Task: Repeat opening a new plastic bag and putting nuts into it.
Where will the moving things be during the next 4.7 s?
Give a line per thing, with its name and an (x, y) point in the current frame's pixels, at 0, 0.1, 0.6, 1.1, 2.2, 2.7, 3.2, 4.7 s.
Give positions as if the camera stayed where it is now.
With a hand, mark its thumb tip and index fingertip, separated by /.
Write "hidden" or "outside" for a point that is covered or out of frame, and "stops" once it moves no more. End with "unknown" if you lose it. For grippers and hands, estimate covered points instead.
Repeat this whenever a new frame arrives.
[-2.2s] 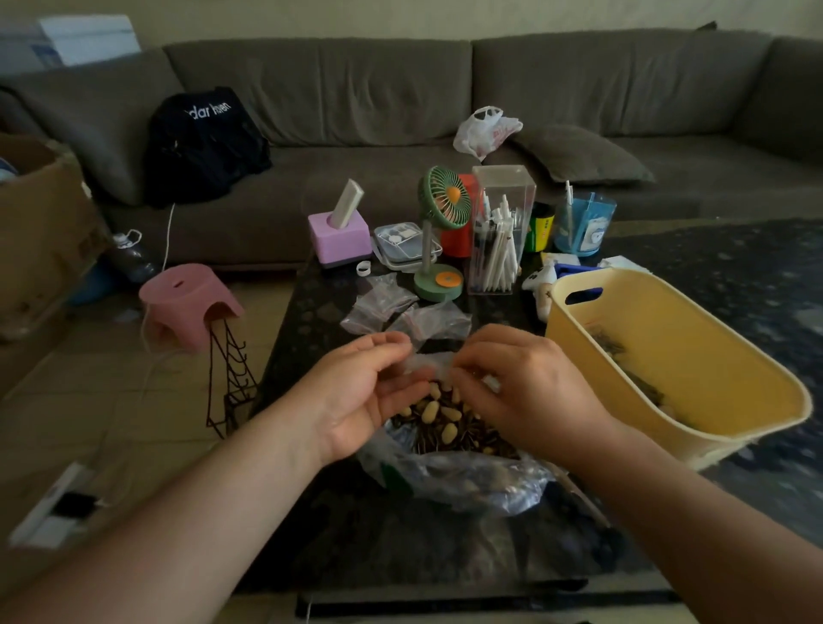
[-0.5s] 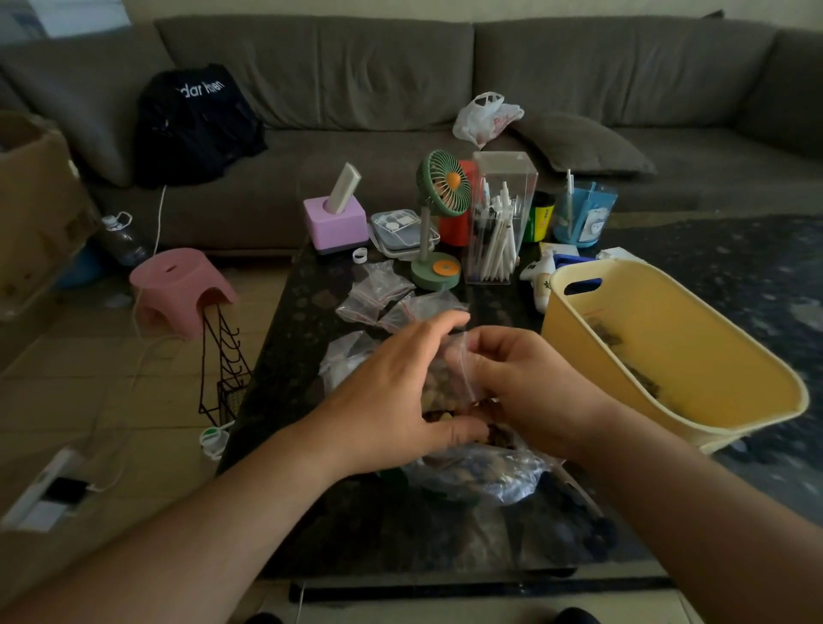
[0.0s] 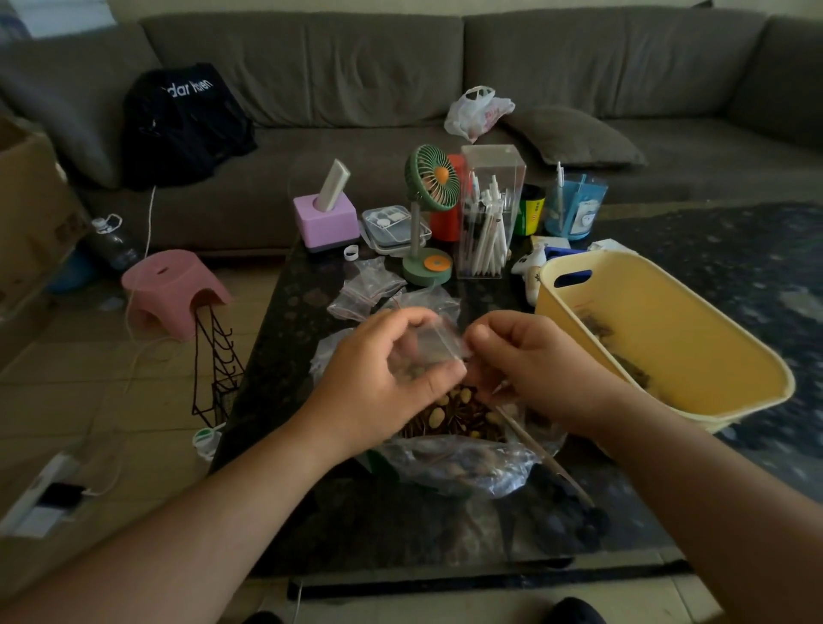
small clear zip bag: (430, 350) (415, 342) (411, 380) (410, 361) (406, 364) (410, 355) (413, 363) (414, 367)
long metal spoon: (527, 440) (527, 440) (490, 384) (488, 344) (515, 338) (528, 336) (545, 278) (509, 318)
left hand: (460, 367)/(444, 323) (447, 358)/(433, 322) (439, 381)/(438, 372) (451, 379)/(432, 352) (438, 358)/(436, 354) (439, 372)/(429, 342) (443, 389)/(427, 340) (447, 378)/(422, 354)
right hand: (471, 337)/(461, 352) (488, 385)/(471, 390) (480, 373)/(463, 364) (473, 326)/(486, 348) (506, 320)/(496, 337) (516, 327)/(496, 342) (541, 252)/(522, 282) (495, 313)/(493, 325)

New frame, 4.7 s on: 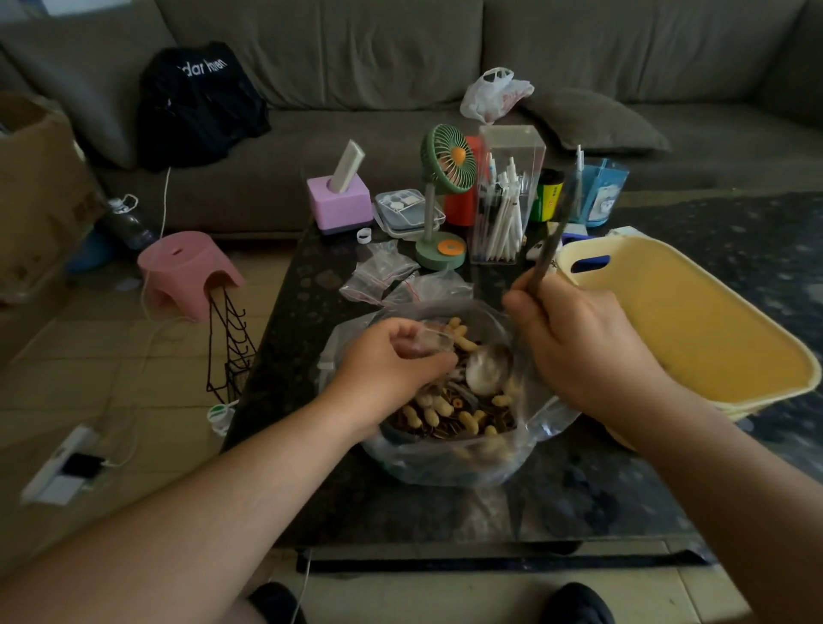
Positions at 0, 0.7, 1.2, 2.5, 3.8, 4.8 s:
small clear zip bag: (426, 347) (428, 381) (420, 380) (421, 358) (433, 351) (415, 357)
long metal spoon: (527, 296) (522, 344) (514, 331) (502, 323) (522, 253) (493, 309)
left hand: (459, 359)/(434, 336) (453, 368)/(438, 357) (439, 355)/(434, 350) (449, 335)/(437, 325) (464, 370)/(443, 329) (433, 340)/(418, 324)
right hand: (511, 293)/(508, 306) (499, 341)/(501, 361) (493, 333)/(488, 352) (483, 321)/(486, 342) (500, 259)/(494, 273) (470, 319)/(474, 334)

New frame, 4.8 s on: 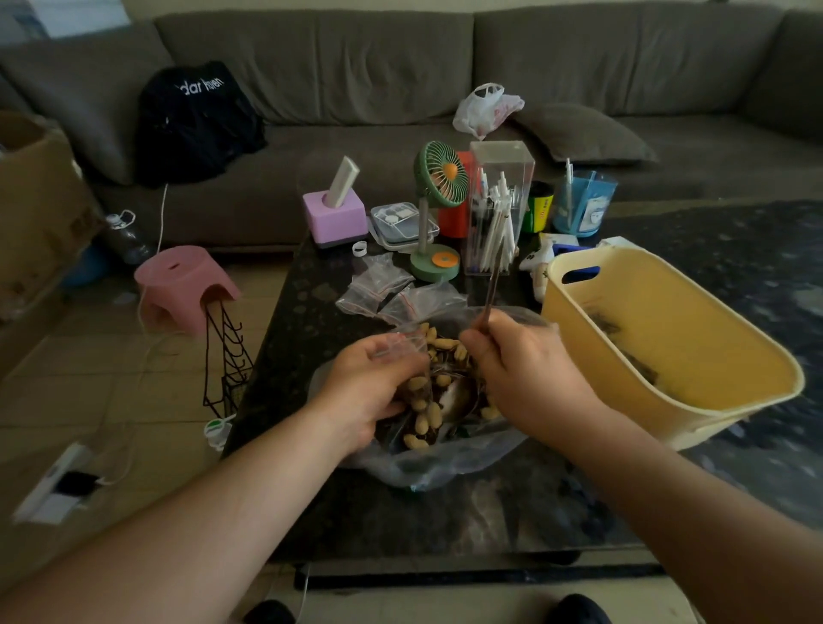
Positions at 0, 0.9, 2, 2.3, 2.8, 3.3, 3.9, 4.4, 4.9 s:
small clear zip bag: (410, 369) (414, 385) (426, 366) (420, 360) (410, 362) (435, 366) (446, 352) (439, 352) (436, 352)
long metal spoon: (485, 322) (506, 344) (500, 288) (519, 296) (482, 417) (479, 442) stops
left hand: (428, 352)/(413, 336) (432, 365)/(433, 353) (450, 386)/(434, 338) (441, 378)/(426, 335) (413, 337)/(416, 335) (417, 341)/(429, 327) (422, 332)/(426, 326) (406, 325)/(419, 325) (403, 322)/(422, 324)
right hand: (463, 331)/(468, 346) (488, 337)/(481, 360) (484, 291)/(474, 299) (505, 291)/(491, 295) (488, 427)/(446, 395) (453, 339)/(453, 340) (474, 328)/(476, 328) (468, 332)/(465, 337) (461, 323)/(463, 329)

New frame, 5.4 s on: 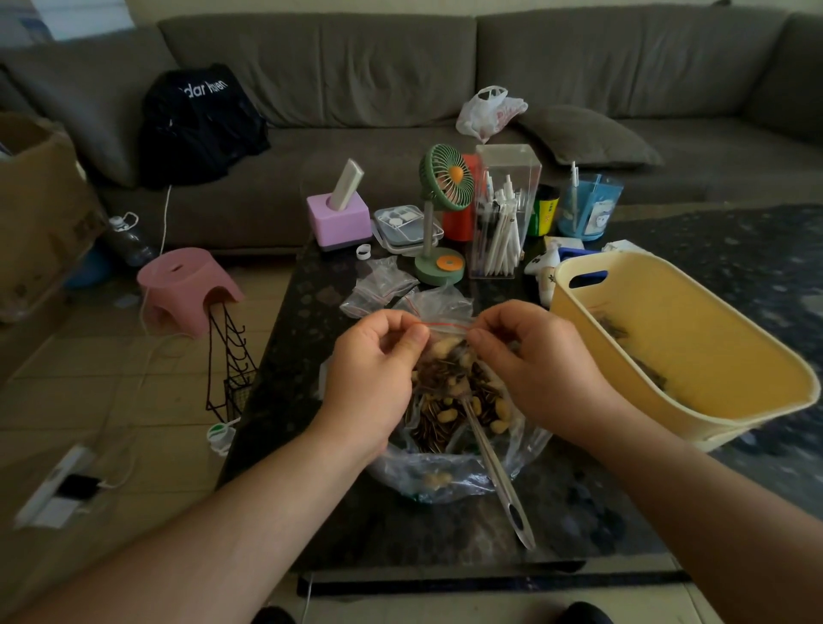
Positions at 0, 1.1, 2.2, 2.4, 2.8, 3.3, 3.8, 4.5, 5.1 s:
small clear zip bag: (445, 359) (451, 361) (449, 366) (449, 366) (451, 367) (453, 363) (449, 363) (453, 369) (478, 316)
left hand: (419, 327)/(428, 327) (438, 339)/(444, 336) (441, 344)/(447, 342) (444, 347)/(444, 341) (437, 343)/(440, 336) (422, 338)/(427, 331) (431, 341)/(437, 342) (447, 356)/(452, 353) (490, 337)/(491, 314)
right hand: (472, 334)/(471, 339) (469, 338)/(465, 337) (454, 350)/(452, 343) (456, 348)/(454, 345) (466, 345)/(469, 319) (481, 342)/(475, 311) (461, 351)/(462, 347) (455, 360)/(456, 355) (498, 304)/(498, 304)

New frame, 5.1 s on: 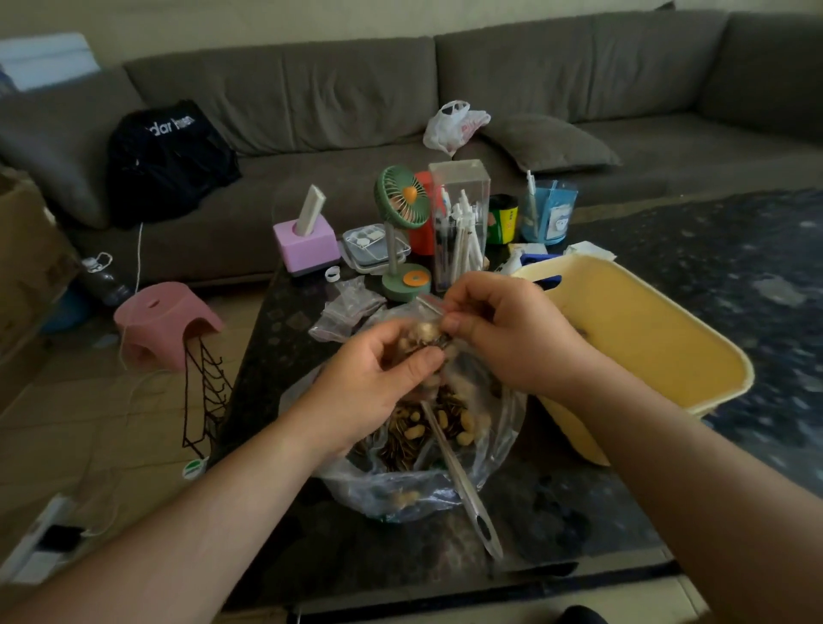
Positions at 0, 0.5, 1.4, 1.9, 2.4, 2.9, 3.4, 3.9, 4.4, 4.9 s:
small clear zip bag: (426, 333) (597, 252) (590, 378) hidden hidden hidden hidden hidden hidden hidden
small clear zip bag: hidden hidden hidden hidden hidden (374, 287) (369, 378) (369, 352) (390, 359) (422, 382)
left hand: (436, 353)/(440, 329) (536, 257)/(523, 272) (573, 322)/(559, 310) (457, 277)/(469, 273) (389, 328)/(396, 325) (382, 297)/(380, 298) (376, 392)/(381, 373) (363, 340)/(373, 338) (418, 397)/(414, 312) (443, 412)/(429, 342)
right hand: (444, 319)/(443, 319) (626, 230)/(630, 241) (595, 393)/(590, 375) (489, 331)/(484, 333) (415, 367)/(406, 367) (410, 330)/(402, 329) (339, 423)/(381, 393) (363, 364)/(378, 367) (400, 364)/(393, 356) (440, 391)/(432, 386)

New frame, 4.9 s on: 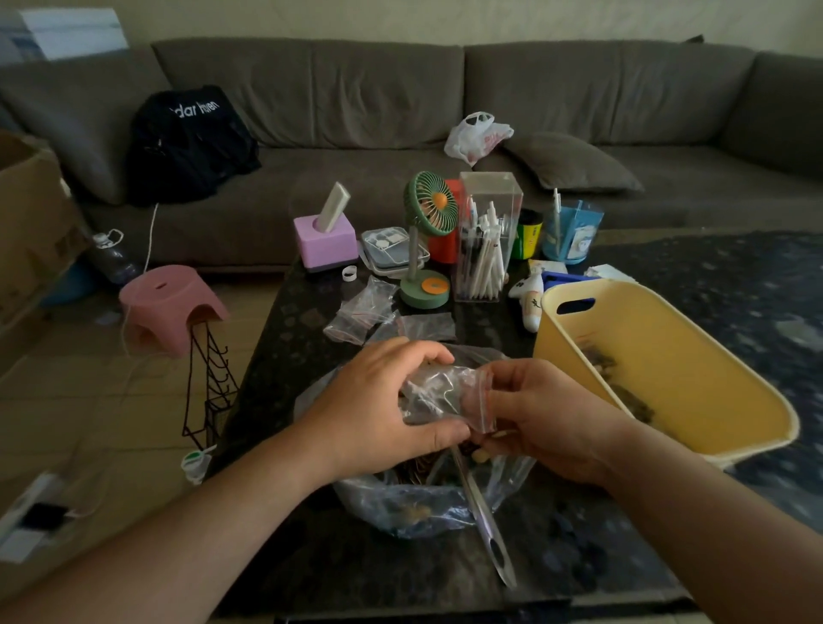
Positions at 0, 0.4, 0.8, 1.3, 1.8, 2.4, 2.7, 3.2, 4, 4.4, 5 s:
small clear zip bag: (446, 396) (444, 391) (443, 397) (437, 404) (399, 434) (378, 389) (410, 385) (405, 386) (392, 371) (386, 390) (404, 391)
long metal spoon: (468, 485) (468, 485) (468, 485) (468, 485) (463, 471) (513, 329) (485, 354) (464, 327) (518, 357) (547, 326) (533, 324)
left hand: (470, 431)/(457, 356) (429, 377)/(444, 344) (478, 436)/(455, 350) (474, 436)/(454, 365) (415, 459)/(419, 415) (406, 376)/(405, 353) (443, 372)/(439, 355) (441, 354)/(434, 375) (436, 364)/(428, 342) (407, 429)/(410, 367) (434, 420)/(421, 371)
right hand: (463, 407)/(454, 401) (472, 400)/(462, 386) (455, 403)/(449, 397) (445, 397)/(441, 403) (471, 458)/(434, 456) (500, 333)/(493, 338) (472, 349)/(474, 362) (455, 343)/(458, 347) (507, 350)/(491, 359) (534, 317)/(516, 338) (519, 316)/(506, 334)

